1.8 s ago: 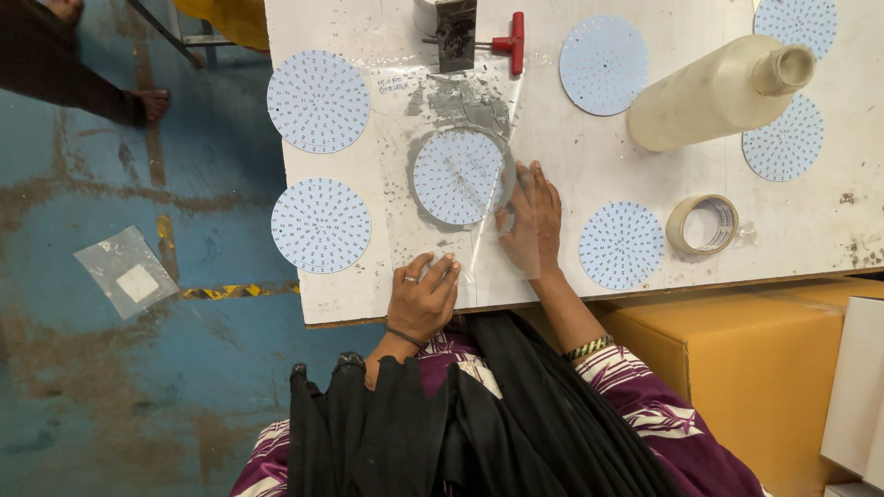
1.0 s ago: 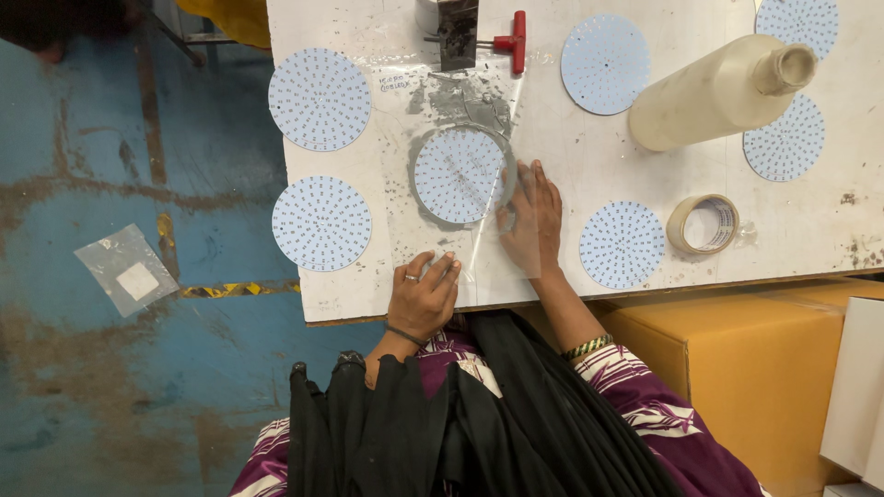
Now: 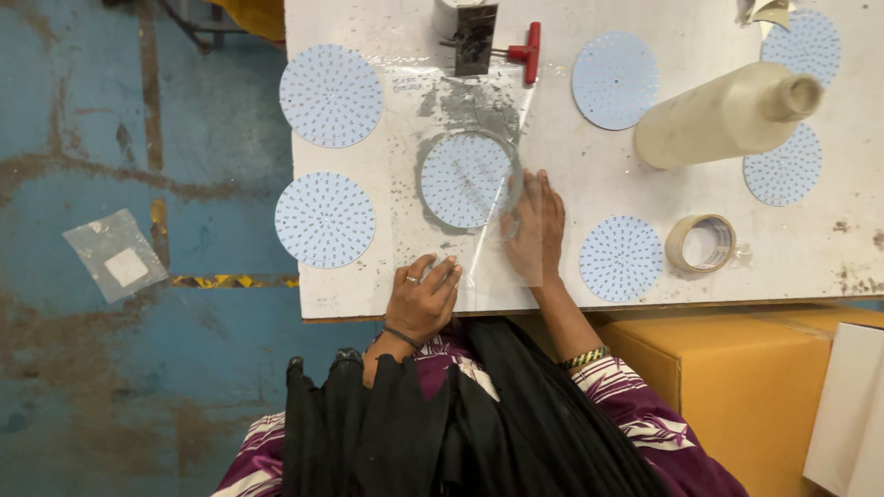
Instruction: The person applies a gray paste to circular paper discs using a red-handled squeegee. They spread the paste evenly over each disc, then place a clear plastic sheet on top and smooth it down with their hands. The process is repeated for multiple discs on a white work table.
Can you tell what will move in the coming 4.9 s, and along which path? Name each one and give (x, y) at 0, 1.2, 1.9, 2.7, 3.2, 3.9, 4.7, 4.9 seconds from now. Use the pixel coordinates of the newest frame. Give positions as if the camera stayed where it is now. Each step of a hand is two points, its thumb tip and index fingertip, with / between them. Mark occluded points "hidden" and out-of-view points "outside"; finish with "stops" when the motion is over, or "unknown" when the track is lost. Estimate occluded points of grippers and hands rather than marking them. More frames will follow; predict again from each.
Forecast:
small black scraper blade: (474, 40) (463, 44) (437, 66) (504, 121) (499, 151) (461, 109) (389, 199) (402, 241)
left hand: (453, 288)/(458, 268) (460, 278)/(464, 258) stops
right hand: (508, 216)/(515, 178) (492, 48)/outside (475, 51)/(455, 60) (561, 93)/(530, 99) (566, 128)/(541, 119) (524, 72)/(515, 68) (478, 161)/(448, 156) (479, 198)/(455, 194)

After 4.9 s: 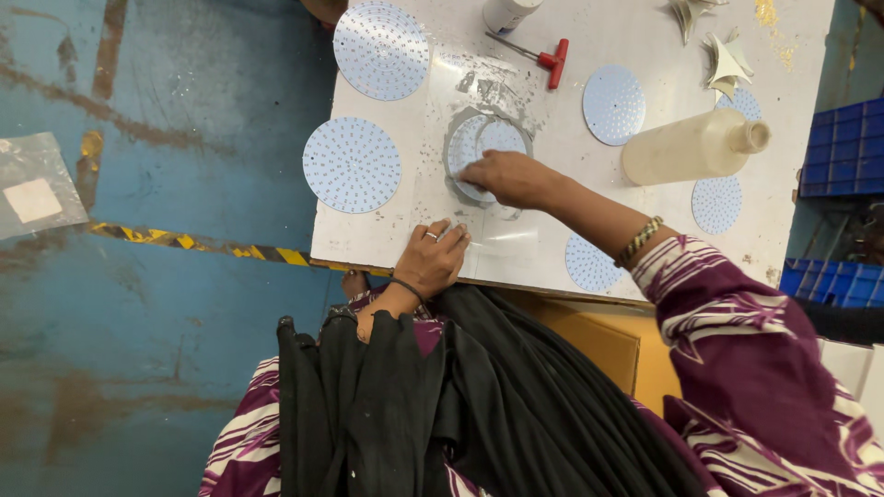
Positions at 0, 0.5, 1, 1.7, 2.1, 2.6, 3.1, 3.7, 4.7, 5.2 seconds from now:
small black scraper blade: (466, 181) (461, 137) (474, 200) (484, 200) (464, 189) (474, 160) (498, 205) (479, 172) (497, 182) (489, 139)
right hand: (483, 184)/(461, 177) (488, 145)/(462, 134) (491, 206)/(469, 195) (496, 200)/(476, 194) (487, 190)/(461, 179) (482, 150)/(450, 148) (514, 212)/(491, 208) (496, 173)/(474, 170) (504, 190)/(493, 176) (493, 144)/(481, 133)

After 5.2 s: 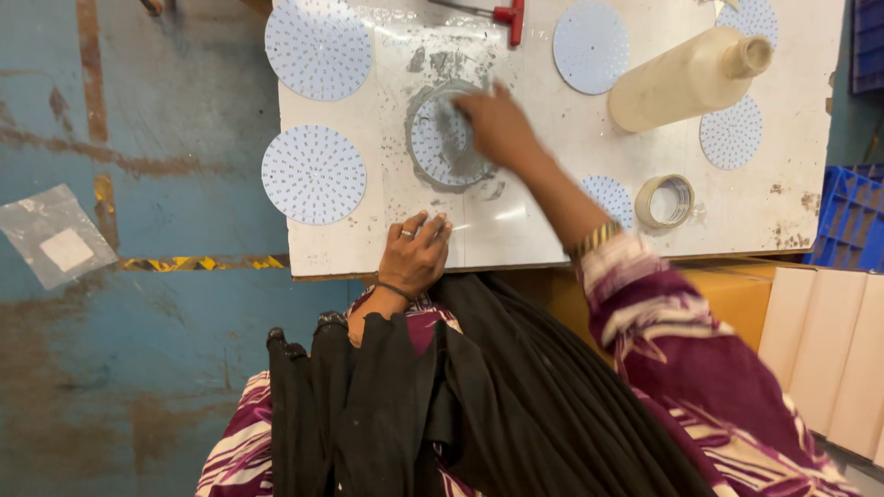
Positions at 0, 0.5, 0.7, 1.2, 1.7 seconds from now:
small black scraper blade: (463, 109) (476, 167) (477, 107) (457, 76) (462, 184)
right hand: (468, 114)/(454, 105) (489, 174)/(470, 169) (495, 116)/(466, 107) (479, 90)/(451, 86) (473, 187)/(451, 181)

